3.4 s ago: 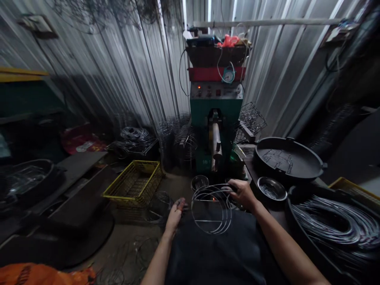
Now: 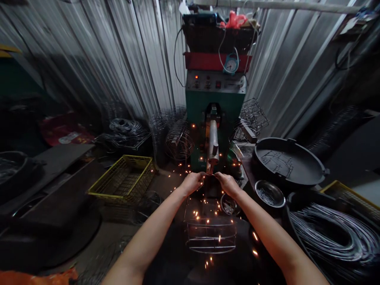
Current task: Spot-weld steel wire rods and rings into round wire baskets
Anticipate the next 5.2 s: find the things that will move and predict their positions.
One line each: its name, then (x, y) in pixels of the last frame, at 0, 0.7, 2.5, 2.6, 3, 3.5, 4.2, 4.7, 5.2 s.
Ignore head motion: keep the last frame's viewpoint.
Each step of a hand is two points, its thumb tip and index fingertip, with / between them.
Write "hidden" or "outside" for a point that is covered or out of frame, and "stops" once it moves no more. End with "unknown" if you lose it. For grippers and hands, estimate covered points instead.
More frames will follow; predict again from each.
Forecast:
round steel wire basket with handle: (211, 222) (196, 227) hidden (207, 222) (199, 234) (204, 243) (203, 249) (208, 247) (220, 246)
dark metal pliers: hidden hidden hidden outside (232, 239) (215, 232) (221, 244) (240, 255) outside
right hand: (217, 177)/(213, 176) (225, 196)/(222, 188) outside outside (234, 254)/(230, 243) (214, 246)/(210, 236) (222, 259)/(220, 257) (242, 271)/(239, 264) outside

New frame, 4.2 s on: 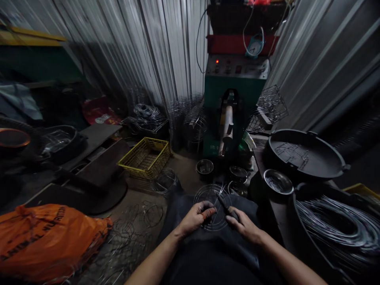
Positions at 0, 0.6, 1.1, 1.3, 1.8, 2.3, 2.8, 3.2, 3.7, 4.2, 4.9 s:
round steel wire basket with handle: (213, 207) (217, 206) (226, 209) (227, 210) (231, 215) (222, 218) (222, 211) (221, 203) (221, 195) (223, 194) (222, 193)
dark metal pliers: (227, 208) (242, 218) outside outside hidden hidden hidden hidden hidden hidden hidden
left hand: (216, 209)/(214, 212) (226, 215)/(225, 220) (232, 225)/(233, 209) unknown
right hand: (227, 217)/(225, 218) (243, 227)/(241, 225) outside outside (279, 220)/(281, 205) (238, 174)/(235, 175) (234, 170)/(233, 174) (231, 164)/(228, 167) (231, 160)/(229, 162) (232, 159)/(230, 162) (232, 159)/(233, 163)

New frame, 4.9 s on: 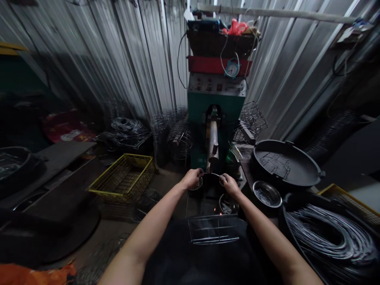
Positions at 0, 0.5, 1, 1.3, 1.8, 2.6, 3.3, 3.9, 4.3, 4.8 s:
round steel wire basket with handle: (213, 217) (211, 214) (212, 219) (212, 218) (212, 221) (206, 226) (201, 221) (200, 222) (202, 215) (201, 209)
left hand: (202, 175)/(204, 175) (202, 173)/(201, 177) (203, 175)/(202, 179) (203, 174)/(202, 179) (204, 175)/(203, 180) (175, 224)/(186, 230) (192, 232)/(186, 218) (192, 231)/(187, 225) (196, 221)/(191, 214) (198, 216)/(193, 212)
right hand: (220, 176)/(221, 181) (220, 175)/(222, 181) (221, 177)/(223, 183) (221, 176)/(223, 182) (223, 180)/(222, 185) (244, 197)/(239, 195) (259, 194)/(259, 189) unknown

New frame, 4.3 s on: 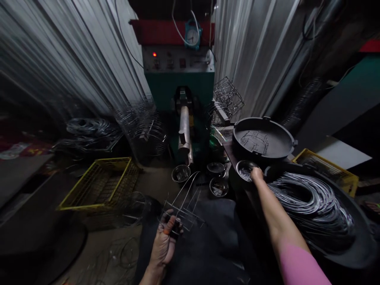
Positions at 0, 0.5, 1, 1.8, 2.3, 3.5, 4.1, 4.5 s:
round steel wire basket with handle: (183, 209) (181, 204) (181, 211) (178, 194) (178, 185) (175, 185) (172, 181) (171, 181)
small steel piece: hidden hidden (197, 186) (192, 174) (192, 166) (194, 164) hidden hidden
left hand: (175, 218)/(172, 211) (177, 212)/(173, 209) (178, 219)/(176, 214) (175, 202)/(174, 199) (175, 189)/(174, 188) (176, 187)/(174, 186) (173, 185)/(171, 184) (169, 182)/(168, 181)
right hand: (252, 171)/(251, 170) (247, 166)/(249, 166) (197, 186)/(199, 191) (194, 173)/(195, 179) (192, 165)/(194, 169) (193, 163)/(195, 167) (194, 162)/(191, 162) (192, 160)/(190, 160)

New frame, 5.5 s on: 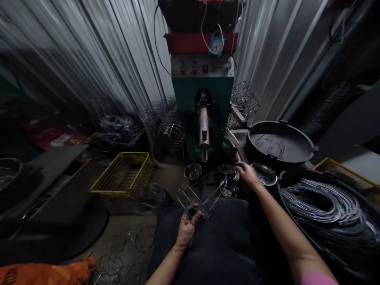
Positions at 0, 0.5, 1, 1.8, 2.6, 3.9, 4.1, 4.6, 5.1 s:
round steel wire basket with handle: (201, 196) (194, 205) (194, 220) (198, 214) (201, 217) (204, 218) (205, 217) (201, 205) (196, 181)
small steel piece: hidden hidden hidden (213, 197) (214, 199) (211, 199) (212, 197) (210, 186) (207, 167)
left hand: (200, 214)/(198, 206) (183, 218)/(180, 215) (180, 228)/(182, 224) (189, 219)/(188, 216) (193, 226)/(192, 225) (209, 205)/(204, 202) (210, 203)/(204, 200) (209, 192)/(204, 189) (206, 172)/(201, 170)
right hand: (237, 168)/(234, 164) (260, 179)/(259, 180) (260, 177)/(260, 176) (212, 197)/(213, 201) (213, 199)/(215, 205) (212, 198)/(212, 203) (213, 196)/(213, 200) (211, 185)/(212, 191) (208, 166)/(209, 171)

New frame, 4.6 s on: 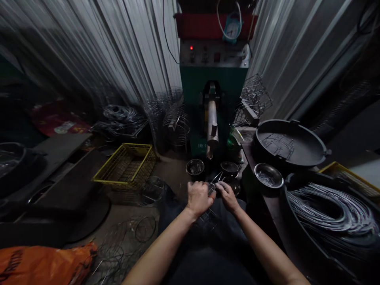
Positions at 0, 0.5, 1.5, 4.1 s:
round steel wire basket with handle: (205, 204) (201, 179) (195, 177) hidden
small steel piece: (216, 185) (214, 165) hidden hidden
left hand: (214, 191)/(208, 188) (212, 170)/(207, 168) (212, 163)/(206, 163) outside
right hand: (217, 184)/(217, 190) (215, 164)/(215, 169) (212, 185)/(209, 186) unknown

